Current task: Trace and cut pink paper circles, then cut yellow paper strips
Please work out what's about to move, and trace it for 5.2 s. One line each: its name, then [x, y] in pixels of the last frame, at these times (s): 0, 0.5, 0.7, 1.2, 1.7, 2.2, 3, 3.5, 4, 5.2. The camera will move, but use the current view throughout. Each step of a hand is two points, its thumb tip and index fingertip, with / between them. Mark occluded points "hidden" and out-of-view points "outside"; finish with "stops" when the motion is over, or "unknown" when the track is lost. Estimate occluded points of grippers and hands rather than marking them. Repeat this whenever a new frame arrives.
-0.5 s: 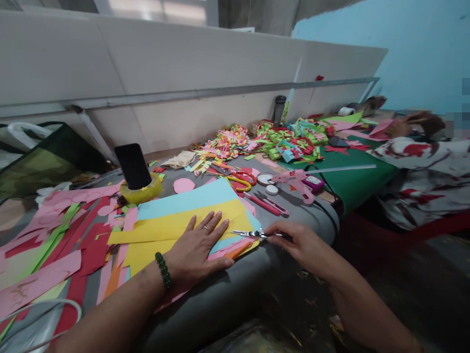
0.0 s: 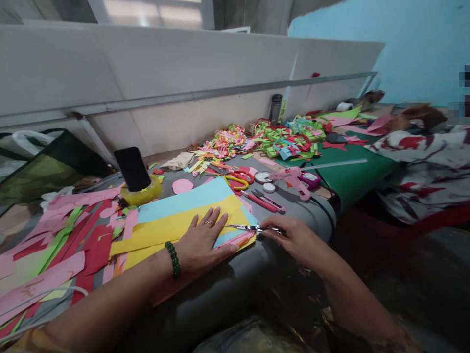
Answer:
black craft knife: [254, 228] [250, 232] [248, 231] [241, 233] [249, 228] [248, 232] [243, 230] [238, 233] [225, 243] [221, 243]
right hand: [264, 230]/[259, 231] [257, 233]/[253, 234] [258, 232]/[254, 233] [250, 234]/[247, 237] [259, 230]/[254, 229] [258, 231]/[253, 232] [251, 231]/[247, 231] [247, 232]/[243, 234] [234, 242]/[231, 246] [231, 243]/[227, 247]

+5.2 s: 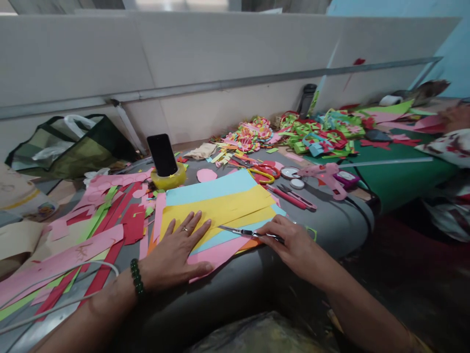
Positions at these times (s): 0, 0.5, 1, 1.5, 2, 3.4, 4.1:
black craft knife: [250, 233] [229, 242] [220, 242] [197, 252] [213, 258] [284, 206] [284, 206]
long yellow paper strip: hidden hidden hidden hidden hidden [127, 219] [122, 232]
left hand: [211, 265]/[211, 222] [212, 265]/[210, 221] [193, 268]/[195, 222] [194, 270]/[195, 221] [181, 219]/[188, 208] [135, 226]/[136, 215] [197, 234]/[199, 234]
right hand: [260, 235]/[255, 238] [244, 242]/[238, 247] [238, 241]/[233, 247] [222, 249]/[214, 255] [243, 248]/[236, 252] [238, 219]/[228, 219] [230, 226]/[228, 225]

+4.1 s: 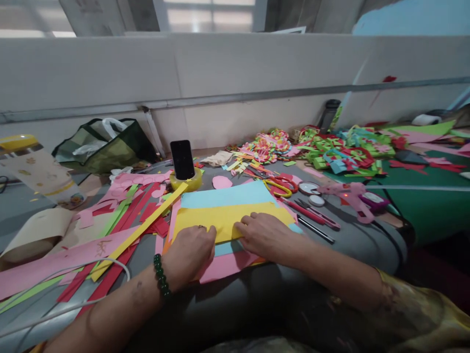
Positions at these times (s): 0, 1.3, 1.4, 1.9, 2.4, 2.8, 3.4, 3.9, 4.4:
left hand: [212, 241]/[212, 241] [207, 242]/[212, 243] [206, 244]/[214, 240] [207, 237]/[200, 241] [199, 230]/[194, 233] [194, 219]/[190, 221] [184, 219]/[178, 220] [179, 218]/[175, 225] [180, 223]/[174, 228]
right hand: [244, 238]/[242, 236] [241, 237]/[237, 240] [243, 236]/[237, 239] [245, 233]/[245, 220] [253, 227]/[261, 226] [253, 221]/[260, 222] [269, 221]/[270, 224] [281, 207]/[281, 209] [283, 204]/[283, 210]

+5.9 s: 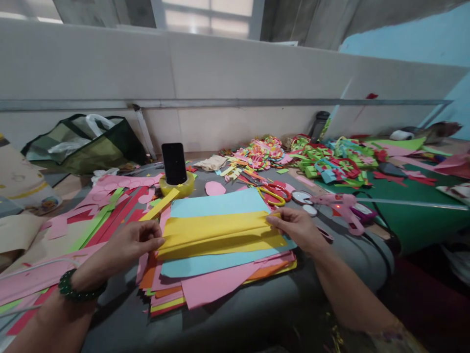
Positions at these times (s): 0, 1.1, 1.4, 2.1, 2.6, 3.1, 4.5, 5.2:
left hand: [167, 240]/[158, 244] [177, 262]/[201, 248] [204, 265]/[218, 242] [242, 274]/[245, 236] [265, 272]/[260, 239] [264, 281]/[254, 238] [179, 289]/[167, 255] [179, 290]/[157, 248]
right hand: [266, 218]/[267, 222] [260, 226]/[257, 213] [261, 227]/[256, 213] [261, 228]/[257, 213] [266, 226]/[260, 213] [269, 228]/[263, 219] [265, 223]/[263, 216] [267, 224]/[263, 213]

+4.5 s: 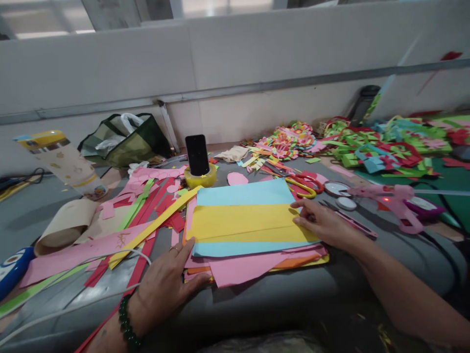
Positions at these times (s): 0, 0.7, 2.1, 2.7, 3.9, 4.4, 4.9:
yellow paper sheet: [250, 223] [247, 224] [245, 226] [241, 228] [244, 229] stops
left hand: [207, 271]/[195, 241] [207, 272]/[186, 233] [208, 273]/[206, 239] [274, 232]/[268, 231] [274, 229]/[272, 237] [280, 237]/[289, 215] [305, 276]/[295, 230]
right hand: [293, 216]/[290, 209] [295, 217]/[290, 206] [332, 230]/[313, 223] [334, 223]/[336, 228] [367, 238]/[359, 235] [359, 251]/[347, 248] [362, 254]/[350, 252]

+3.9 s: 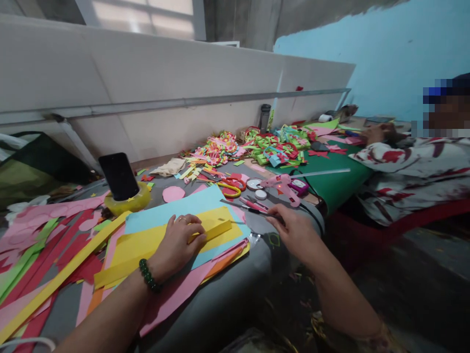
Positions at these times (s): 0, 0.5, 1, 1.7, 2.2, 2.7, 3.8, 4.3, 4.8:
black craft knife: [253, 224] [256, 228] [255, 230] [246, 240] [247, 231] [237, 237] [238, 234] [231, 239] [220, 246]
yellow paper sheet: [176, 243] [174, 248] [176, 243] [178, 240] [179, 237] hidden [180, 236] stops
left hand: [205, 233]/[205, 240] [210, 238]/[215, 215] [231, 267]/[224, 227] unknown
right hand: [269, 217]/[265, 215] [265, 229]/[259, 229] [267, 230]/[262, 231] [255, 239]/[250, 241] [255, 231]/[251, 231] [252, 236]/[248, 237] [248, 234]/[244, 237] [243, 238]/[239, 242] [235, 246]/[230, 251]

